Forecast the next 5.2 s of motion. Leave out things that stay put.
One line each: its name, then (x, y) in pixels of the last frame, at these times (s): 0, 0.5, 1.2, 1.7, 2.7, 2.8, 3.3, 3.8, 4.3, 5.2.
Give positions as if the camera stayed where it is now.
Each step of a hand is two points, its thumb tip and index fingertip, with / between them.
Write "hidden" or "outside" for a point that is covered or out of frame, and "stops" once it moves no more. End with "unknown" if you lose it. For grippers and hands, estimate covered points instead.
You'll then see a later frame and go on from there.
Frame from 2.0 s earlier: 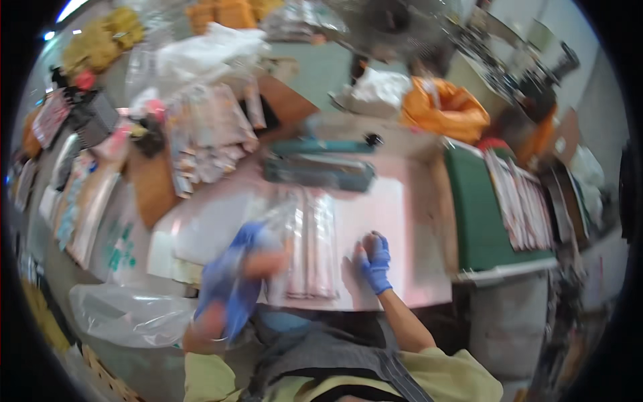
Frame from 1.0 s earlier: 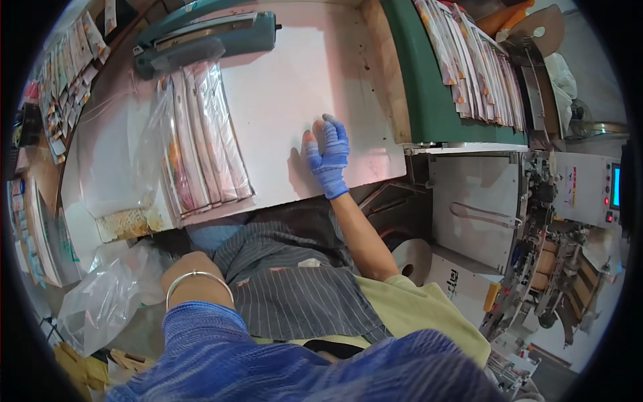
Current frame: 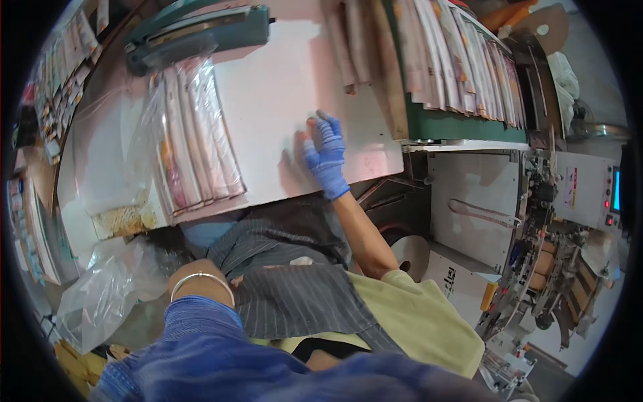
bundle of long printed paper sleeves: (447, 60) (424, 67) (380, 47) (301, 72) (210, 218) (235, 255) (216, 261) (269, 241) (277, 230) (331, 118)
small clear plastic bag: (148, 136) (148, 136) (148, 136) (148, 136) (148, 136) (148, 136) (142, 157) (240, 130) (263, 160) (327, 68)
left hand: (210, 265)/(209, 239) (292, 72)/(283, 49) (306, 22)/(302, 23) (309, 43)/(275, 32) (254, 169)/(263, 105) (239, 162)/(266, 120) (152, 207)/(150, 183) (233, 185)/(237, 176) (247, 247)/(239, 237) (373, 71)/(373, 24)
right hand: (310, 134)/(319, 122) (505, 84)/(515, 88) (415, 23)/(431, 26) (313, 35)/(327, 43) (236, 153)/(240, 69) (230, 157)/(208, 99) (161, 193)/(153, 187) (266, 155)/(275, 121) (279, 229)/(274, 211) (428, 33)/(419, 30)

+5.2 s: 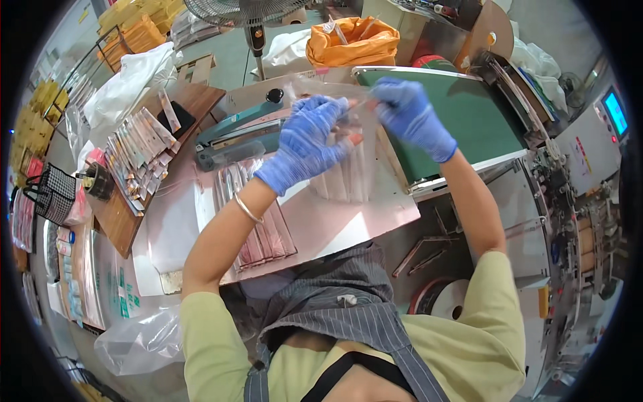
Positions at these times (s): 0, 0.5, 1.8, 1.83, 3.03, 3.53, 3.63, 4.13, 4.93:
sealed clear pack of long paper sleeves: (256, 221) (256, 221) (256, 221) (256, 221) (81, 262) (177, 346) stops
bundle of long printed paper sleeves: (340, 161) (343, 167) (251, 190) (249, 190) (67, 273) (170, 347) (170, 346) (173, 339) (173, 339)
small clear plastic bag: (342, 146) (346, 153) (252, 184) (249, 184) (60, 257) (171, 346) (171, 345) (173, 339) (173, 339)
large clear plastic sack: (141, 342) (141, 342) (141, 342) (141, 342) (169, 337) (167, 358) (160, 355) (151, 339) (151, 339)
small clear plastic bag: hidden hidden hidden hidden hidden hidden hidden (185, 234) (187, 212)
left hand: (357, 137)/(351, 114) (328, 150)/(325, 139) (236, 167)/(233, 160) (234, 169)/(228, 162) (97, 322)/(93, 324) (131, 374)/(109, 355) (129, 367)/(107, 347) (192, 237)/(186, 234) (196, 219)/(193, 215)
right hand: (383, 106)/(377, 107) (386, 143)/(386, 136) (283, 107)/(282, 107) (283, 107)/(281, 107) (118, 311)/(99, 275) (197, 347)/(180, 333) (193, 346)/(185, 337) (266, 281)/(255, 279) (216, 219)/(220, 218)

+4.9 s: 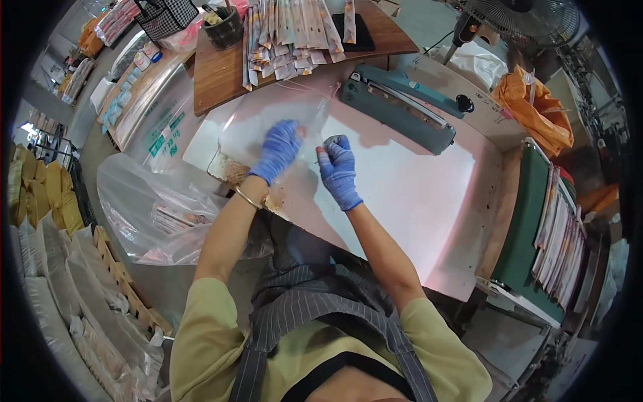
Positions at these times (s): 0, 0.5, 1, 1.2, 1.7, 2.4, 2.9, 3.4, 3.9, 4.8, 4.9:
small clear plastic bag: (296, 121) (303, 129) (308, 142) (309, 162) (287, 179) (297, 142) (281, 125) stops
bundle of long printed paper sleeves: (559, 241) (559, 241) (559, 241) (559, 241) (559, 241) (559, 241) (518, 224) (527, 215) (473, 196) (504, 198) (481, 194)
left hand: (300, 134)/(299, 128) (287, 127)/(278, 102) (280, 159)/(280, 141) (301, 141)/(295, 131) (277, 116)/(268, 109) (314, 91)/(308, 83) (459, 190)/(463, 167) (473, 180)/(467, 158) (473, 168)/(449, 144) (437, 238)/(468, 143) (435, 227)/(454, 159)
right hand: (321, 152)/(325, 155) (333, 168)/(337, 165) (374, 147)/(390, 132) (388, 140)/(391, 135) (317, 171)/(316, 169) (322, 164)/(335, 141) (569, 268)/(573, 275) (555, 233)/(554, 236) (491, 172)/(498, 184) (459, 242)/(514, 168) (436, 217)/(474, 169)

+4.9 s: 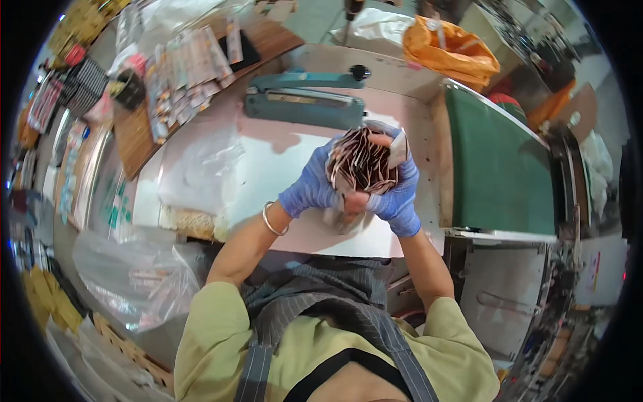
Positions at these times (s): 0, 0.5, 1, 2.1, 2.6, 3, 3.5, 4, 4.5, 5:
teal heat sealer: (305, 100) (305, 100) (305, 100) (305, 100) (305, 100) (305, 100) (285, 93) (313, 100) (301, 97) (301, 97)
small clear plastic bag: (203, 169) (210, 171) (261, 200) (333, 222) (318, 160) (345, 180) (325, 143) (300, 160) (266, 179) (251, 190)
bundle of long printed paper sleeves: (364, 169) (292, 263) (316, 249) (334, 240) (308, 182) (345, 184) (328, 153) (301, 163) (266, 185) (253, 195)
small clear plastic bag: hidden hidden hidden hidden hidden hidden hidden hidden (200, 164) (219, 160)
left hand: (360, 208)/(361, 136) (208, 179)/(197, 173) (284, 227)/(286, 212) (306, 240)/(313, 229) (275, 106)/(277, 109) (346, 208)/(334, 146) (316, 125)/(320, 123) (273, 195)/(270, 188) (210, 175)/(209, 173) (218, 161)/(219, 164)
right hand: (351, 200)/(374, 140) (259, 214)/(256, 217) (283, 177)/(273, 188) (375, 232)/(374, 214) (398, 135)/(399, 121) (372, 146)/(378, 141) (341, 46)/(345, 40) (367, 88)/(364, 86) (283, 187)/(290, 170) (250, 159)/(251, 166)

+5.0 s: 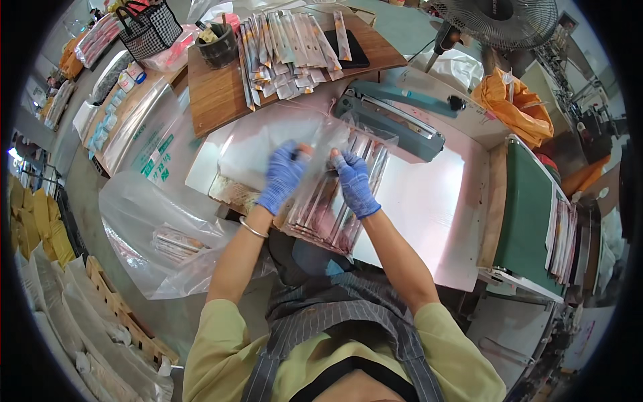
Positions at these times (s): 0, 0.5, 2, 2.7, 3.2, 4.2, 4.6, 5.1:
thin pink string: hidden hidden (352, 114) (315, 110) (297, 103) (326, 112) stops
left hand: (298, 147)/(297, 149) (313, 158)/(309, 145) (318, 120)/(317, 115) (304, 109)/(300, 106) (300, 121)/(301, 118) (323, 119)/(328, 115) (315, 115)/(319, 112) (309, 97)/(316, 98)
right hand: (334, 154)/(332, 162) (326, 162)/(330, 171) (385, 109)/(385, 111) (325, 117)/(326, 116) (305, 101)/(306, 99) (325, 118)/(317, 109) (340, 121)/(338, 117) (341, 113)/(336, 112)

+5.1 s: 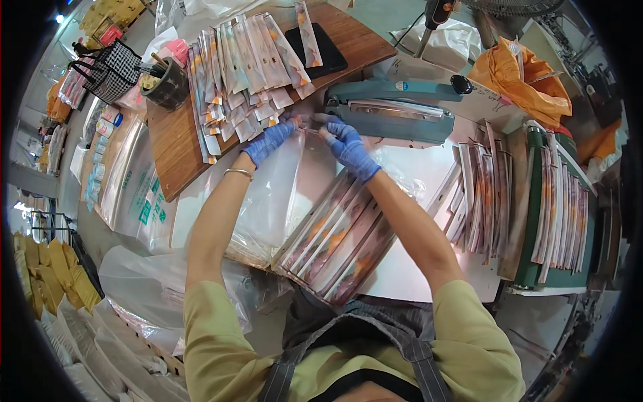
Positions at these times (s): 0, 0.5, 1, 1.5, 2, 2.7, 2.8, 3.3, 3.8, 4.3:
thin pink string: (307, 129) (316, 130) (305, 130) (307, 127) (311, 127) (301, 128) (302, 128) (299, 127) (303, 127) (285, 127)
left hand: (285, 115)/(295, 112) (299, 129)/(300, 126) (304, 138)/(309, 127) (298, 124)/(302, 123) (300, 133)/(303, 123) (299, 131)/(298, 117) (300, 131)/(298, 115) (291, 131)/(289, 129) (297, 134)/(300, 119) (285, 131)/(282, 126)
right hand: (325, 129)/(320, 129) (321, 134)/(328, 140) (308, 128)/(309, 124) (306, 134)/(305, 133) (305, 132)/(303, 129) stops

